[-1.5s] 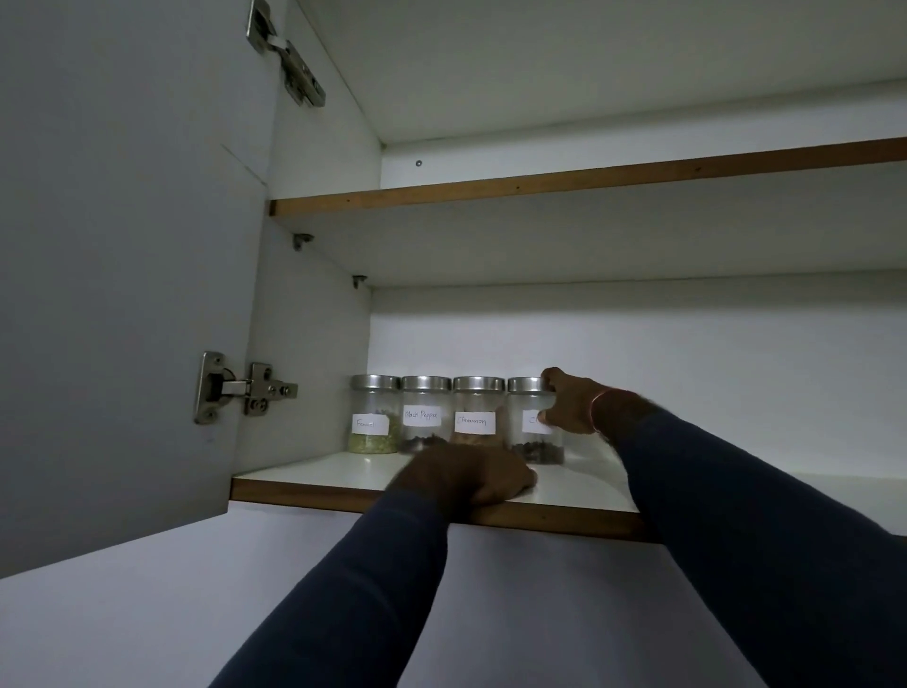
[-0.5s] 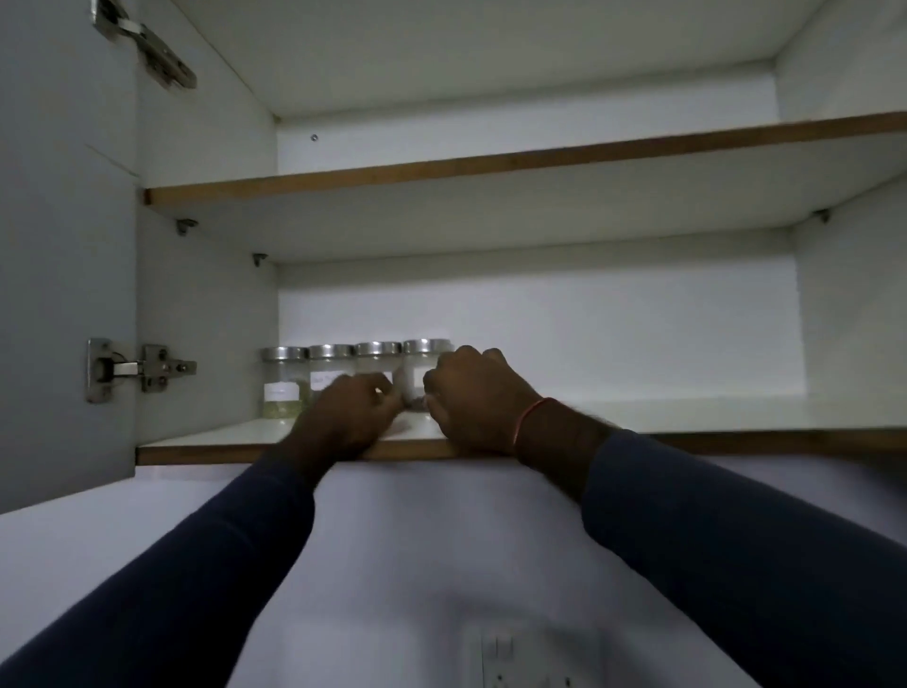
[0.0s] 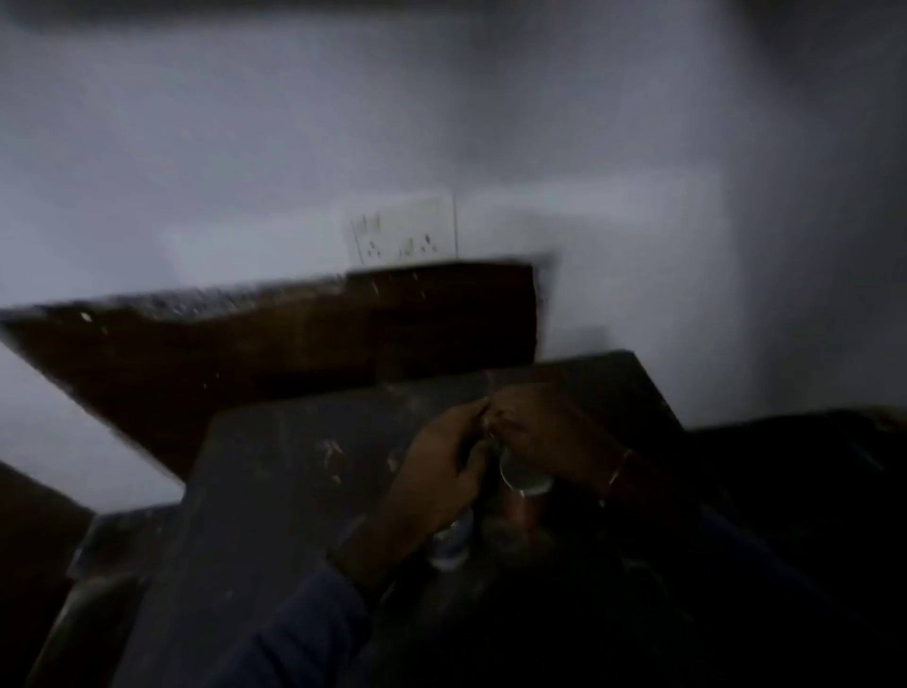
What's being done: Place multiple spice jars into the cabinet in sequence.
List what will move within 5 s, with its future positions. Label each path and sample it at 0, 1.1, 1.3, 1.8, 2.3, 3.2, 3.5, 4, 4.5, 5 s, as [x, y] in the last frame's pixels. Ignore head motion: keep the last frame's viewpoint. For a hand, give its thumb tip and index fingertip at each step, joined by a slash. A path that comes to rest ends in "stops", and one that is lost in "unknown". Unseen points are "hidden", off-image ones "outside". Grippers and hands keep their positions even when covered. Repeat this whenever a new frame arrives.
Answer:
grey-lid black pepper jar: [451, 540] [451, 540] [451, 540] [451, 540] [451, 540] [451, 540] [451, 540] [389, 616] [402, 568] [357, 510]
grey-lid garam masala jar: hidden [440, 535] [440, 535] [440, 535] [439, 536] [439, 550] [456, 547] [452, 541] [461, 548] [461, 548]
steel-lid red chilli powder jar: [523, 492] [533, 505] [525, 512] [509, 522] [546, 530] [551, 523] stops
left hand: [487, 449]/[495, 406] [517, 560]/[501, 513] [524, 557]/[489, 495] [489, 573]/[469, 526] [465, 563]/[457, 529] [353, 574]/[362, 528] [351, 574]/[360, 531] [405, 596]/[366, 542] [379, 469]/[369, 458] [339, 487]/[337, 452]
right hand: [484, 423]/[488, 437] [512, 520]/[539, 469] [520, 502]/[545, 457] [502, 527]/[521, 465] [525, 551]/[558, 491] [442, 523]/[456, 487] [441, 537]/[457, 497] [439, 573]/[448, 492] [385, 518]/[385, 479] [393, 443]/[365, 462]

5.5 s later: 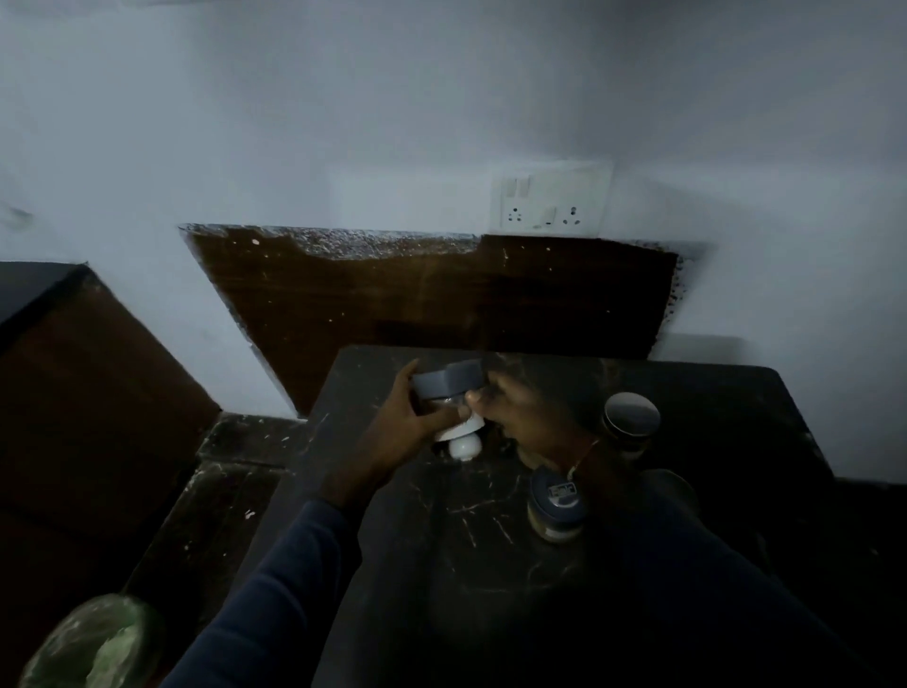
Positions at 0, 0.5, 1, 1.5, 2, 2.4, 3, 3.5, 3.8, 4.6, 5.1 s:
steel-lid cinnamon jar: [628, 426] [626, 427] [620, 380] [513, 352] [470, 14] outside outside outside stops
grey-lid black pepper jar: [453, 409] [485, 475] [499, 488] [496, 494] hidden hidden hidden hidden hidden [483, 477] [470, 482]
left hand: [464, 411]/[425, 359] [509, 500]/[471, 443] [520, 495]/[471, 433] [533, 381]/[492, 324] [487, 44]/outside outside outside outside outside [462, 500]/[468, 473] [435, 464]/[440, 442]
right hand: [469, 396]/[464, 380] [599, 435]/[629, 386] [599, 361]/[620, 345] [481, 292]/[506, 321] outside outside outside outside outside [477, 498]/[481, 443] [468, 471]/[474, 431]

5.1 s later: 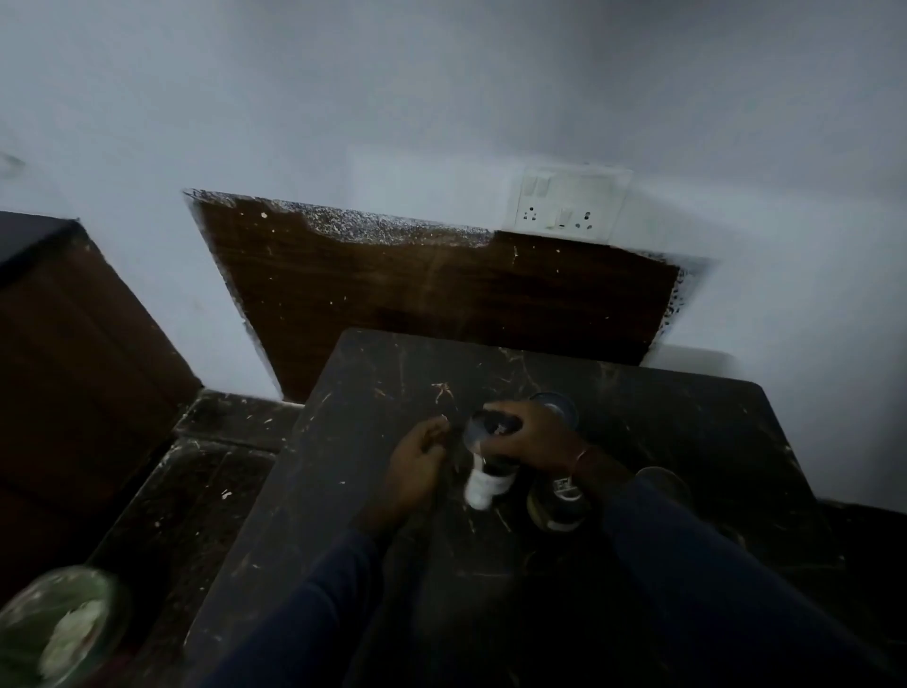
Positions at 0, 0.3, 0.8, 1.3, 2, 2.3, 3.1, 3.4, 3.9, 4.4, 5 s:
grey-lid black pepper jar: [489, 460] [484, 375] [493, 228] outside outside outside outside stops
grey-lid garam masala jar: [558, 501] [558, 501] [558, 501] [558, 501] [558, 501] [558, 501] [558, 501] [558, 501] [558, 501] [572, 493] [570, 475]
left hand: [446, 444]/[451, 423] [450, 375]/[464, 373] [486, 257]/[473, 230] outside outside outside outside outside [564, 483]/[572, 478] [578, 509]/[561, 469] [540, 462]/[546, 450]
right hand: [480, 452]/[485, 415] [477, 339]/[479, 332] [514, 172]/[515, 157] outside outside outside outside outside [630, 504]/[633, 478] [569, 540]/[584, 478] [586, 460]/[586, 439]

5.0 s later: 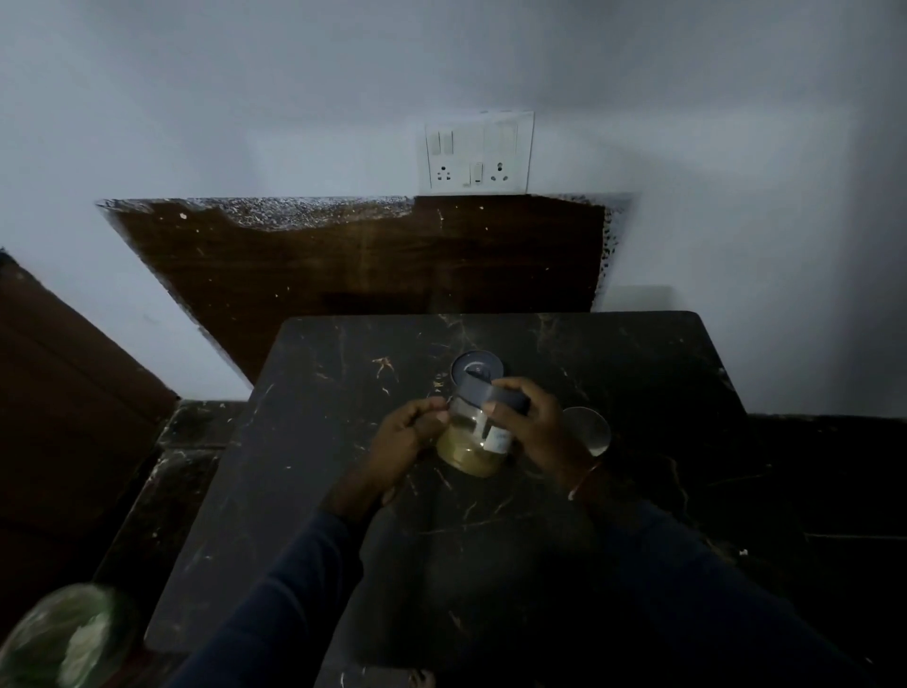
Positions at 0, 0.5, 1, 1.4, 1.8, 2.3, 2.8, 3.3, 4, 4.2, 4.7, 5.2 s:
grey-lid garam masala jar: [480, 427] [422, 351] [432, 347] [433, 349] [434, 342] outside outside outside outside outside outside hidden
left hand: [443, 418]/[452, 407] [436, 366]/[410, 349] [430, 373]/[422, 337] [413, 374]/[399, 336] [404, 352]/[416, 335] [403, 27]/outside outside outside outside outside outside [489, 441]/[463, 390]
right hand: [486, 410]/[489, 389] [457, 329]/[467, 309] [477, 326]/[437, 338] [436, 307]/[432, 326] [454, 309]/[422, 317] outside outside outside outside outside outside [461, 400]/[495, 341]

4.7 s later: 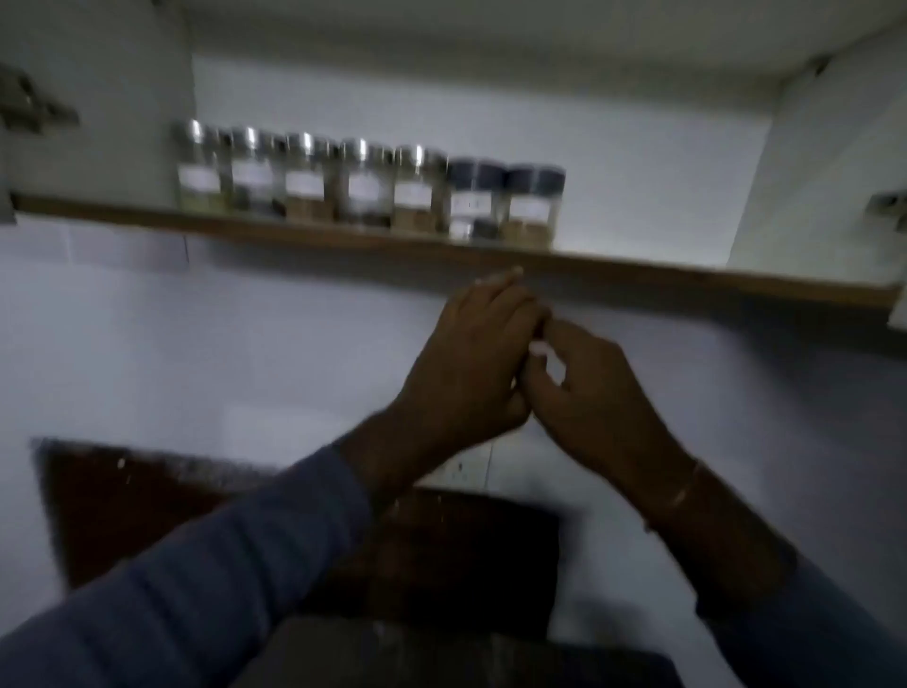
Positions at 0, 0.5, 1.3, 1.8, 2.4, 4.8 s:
grey-lid coriander powder jar: hidden outside outside outside outside [588, 217]
left hand: [531, 363]/[539, 322] outside outside outside outside [594, 252]/[558, 257]
right hand: [527, 348]/[515, 352] outside outside outside/[452, 635] outside/[469, 650] [584, 205]/[618, 171]

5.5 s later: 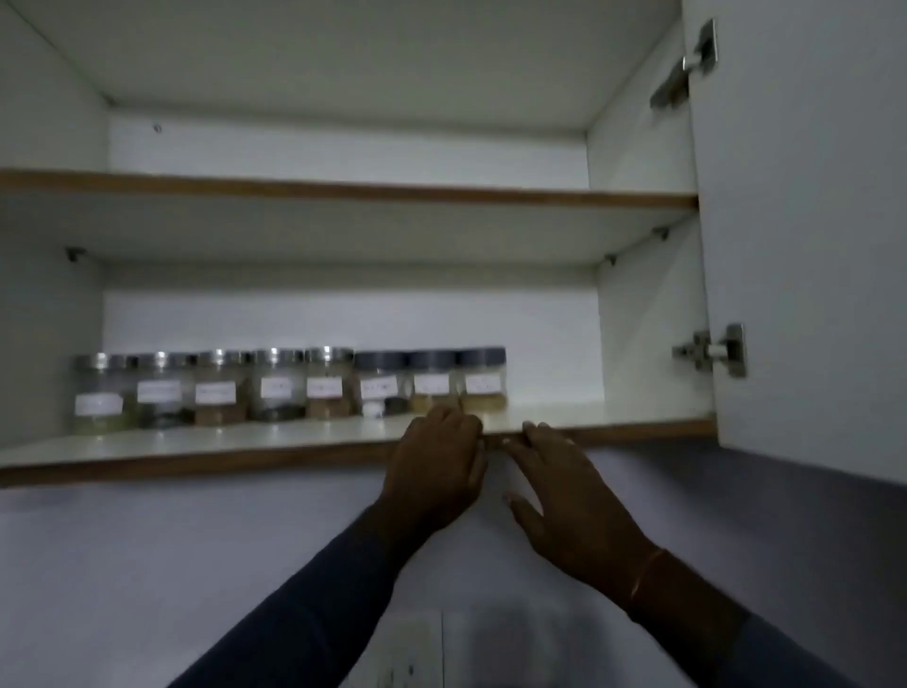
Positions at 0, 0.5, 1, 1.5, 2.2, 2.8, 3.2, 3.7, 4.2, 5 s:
steel-lid red chilli powder jar: outside outside outside outside outside outside outside outside [520, 354] [537, 376]
left hand: [481, 441]/[477, 435] outside outside outside outside outside outside outside [504, 353]/[505, 332] [522, 411]/[512, 414]
right hand: [502, 494]/[500, 456] outside outside outside outside outside outside outside [541, 315]/[533, 301] [545, 365]/[544, 343]

